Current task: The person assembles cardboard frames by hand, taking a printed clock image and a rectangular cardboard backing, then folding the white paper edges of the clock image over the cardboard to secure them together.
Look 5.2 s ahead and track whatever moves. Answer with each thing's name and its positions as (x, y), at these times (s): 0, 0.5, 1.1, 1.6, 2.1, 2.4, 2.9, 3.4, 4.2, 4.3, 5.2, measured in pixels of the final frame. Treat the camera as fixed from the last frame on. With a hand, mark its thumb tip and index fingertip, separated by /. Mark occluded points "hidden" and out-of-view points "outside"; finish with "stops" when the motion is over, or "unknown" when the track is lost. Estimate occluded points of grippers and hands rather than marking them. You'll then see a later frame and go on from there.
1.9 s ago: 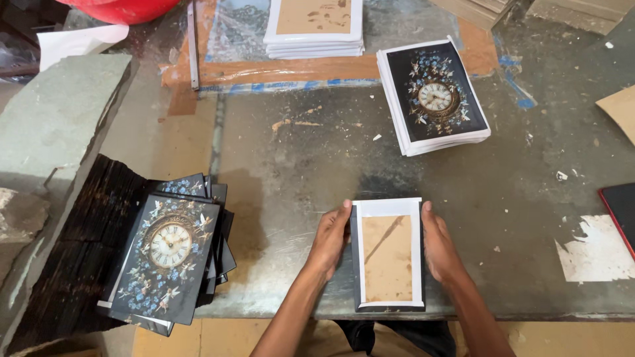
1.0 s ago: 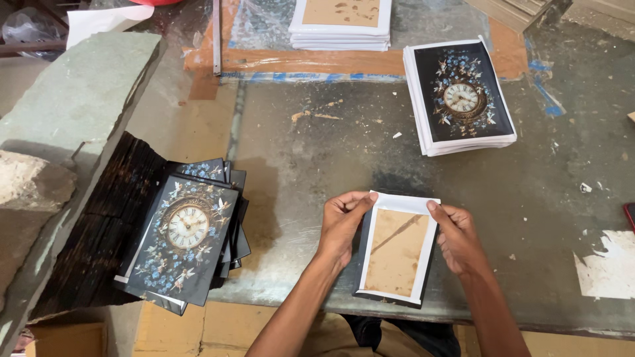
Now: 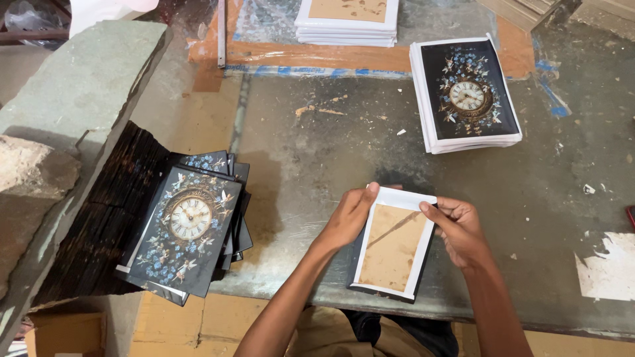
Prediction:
clock-print cardboard panel with diagonal streak on back: (392, 245) (390, 245) (390, 245) (388, 244) (391, 247) (390, 249) (388, 248) (384, 253) (383, 246) (383, 248) (381, 253)
left hand: (376, 184)/(390, 194) (372, 183)/(391, 197) (384, 193)/(401, 191) (371, 184)/(380, 205) (377, 190)/(386, 211) (381, 194)/(398, 198) (376, 214)/(380, 204) (380, 231)/(385, 193) (375, 194)/(388, 181) (355, 141)/(375, 135) (444, 199)/(436, 184)
right hand: (424, 205)/(416, 203) (421, 206)/(413, 203) (422, 206)/(413, 202) (420, 207)/(413, 202) (420, 207)/(413, 204) (420, 208)/(412, 204) (413, 215)/(410, 203) (395, 232)/(404, 206) (387, 272)/(400, 216) (387, 274)/(413, 209) (383, 272)/(432, 209)

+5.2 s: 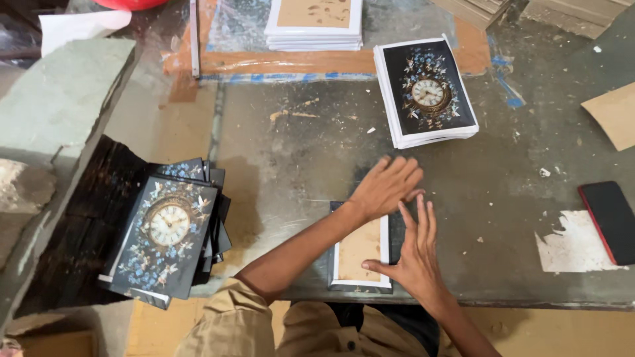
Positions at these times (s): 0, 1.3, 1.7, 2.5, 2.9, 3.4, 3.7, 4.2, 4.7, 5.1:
clock-print cardboard panel with diagonal streak on back: (361, 247) (180, 204) (163, 222) stops
clock-print cardboard panel with spotted back: (428, 89) (428, 89) (428, 89) (428, 89) (428, 89) (427, 91) (424, 84) (424, 98) (377, 268) (362, 253)
left hand: (416, 191)/(409, 178) (158, 251)/(118, 228) (220, 238)/(215, 232) (459, 129)/(463, 111) (473, 134)/(466, 123) (481, 121)/(464, 119) (470, 89)/(458, 98) (399, 84)/(404, 97) (345, 234)/(366, 212) (345, 238)/(363, 219)
right hand: (362, 264)/(404, 201) (403, 207)/(432, 180) (399, 132)/(401, 121) (512, 188)/(532, 171) (526, 190)/(548, 178) (523, 191)/(543, 179) (525, 192)/(543, 179) (515, 179)/(556, 157) (397, 260)/(398, 251) (383, 232)/(384, 211)

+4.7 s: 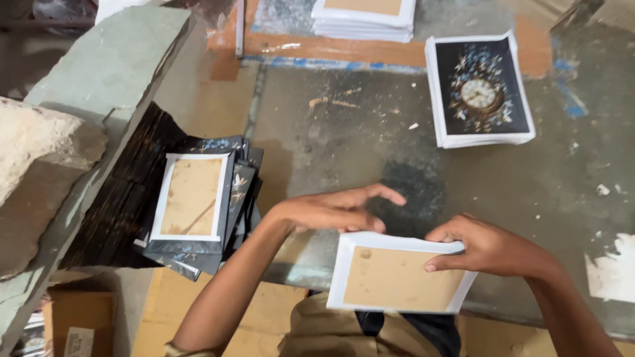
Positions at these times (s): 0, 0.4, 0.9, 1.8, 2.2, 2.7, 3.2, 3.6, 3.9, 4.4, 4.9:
clock-print cardboard panel with spotted back: (401, 275) (384, 256) (391, 223) (386, 221) (389, 221) (389, 207) (397, 248) (397, 220) (396, 218) (398, 218) (402, 233)
left hand: (372, 237)/(395, 216) (368, 240)/(388, 221) (373, 205)/(383, 187) (413, 221)/(401, 185) (349, 208)/(327, 176) (375, 198)/(351, 212) (381, 242)/(408, 205) (367, 209)/(381, 190) (364, 216)/(379, 194) (363, 199)/(356, 190) (376, 231)/(357, 240)
right hand: (424, 268)/(424, 258) (408, 237)/(411, 214) (403, 208)/(404, 189) (402, 230)/(438, 189) (396, 232)/(448, 196) (404, 240)/(461, 207) (411, 246)/(413, 220) (413, 215)/(417, 200) (385, 228)/(394, 194) (403, 241)/(455, 197) (435, 222)/(443, 204)

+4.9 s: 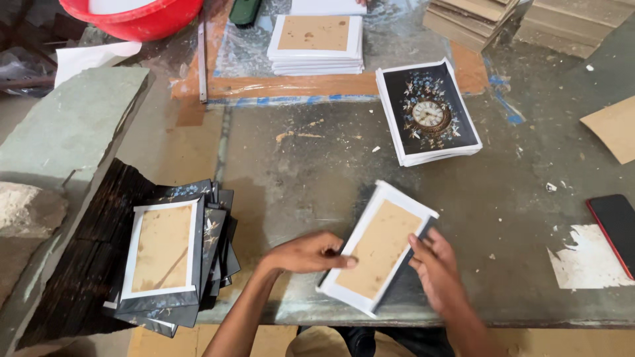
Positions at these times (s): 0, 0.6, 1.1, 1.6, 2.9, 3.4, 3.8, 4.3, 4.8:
clock-print cardboard panel with spotted back: (379, 248) (369, 234) (367, 234) (368, 236) (365, 255) (367, 257) (365, 257) stops
left hand: (354, 248)/(338, 260) (341, 176)/(353, 190) (348, 183)/(353, 189) (351, 186)/(353, 183) (342, 125)/(350, 119) (403, 168)/(392, 162) (424, 204)/(417, 191) (366, 191)/(363, 183) (250, 288)/(248, 274)
right hand: (409, 235)/(416, 217) (406, 187)/(392, 195) (400, 187)/(394, 192) (394, 198)/(393, 190) (365, 265)/(402, 199) (364, 263)/(413, 205) (364, 262)/(415, 206) (424, 260)/(470, 213) (497, 310)/(527, 237)

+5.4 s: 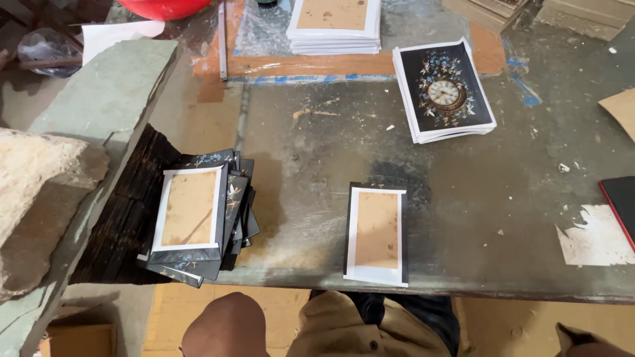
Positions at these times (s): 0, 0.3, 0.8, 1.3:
clock-print cardboard panel with spotted back: (377, 233) (377, 233) (382, 223) (397, 216)
left hand: (226, 243)/(226, 232) (369, 176)/(371, 170) (397, 171)/(382, 180) (359, 195)/(369, 187)
right hand: (506, 298)/(546, 232) (426, 263)/(474, 206) (390, 246)/(444, 197) (418, 204)/(411, 201)

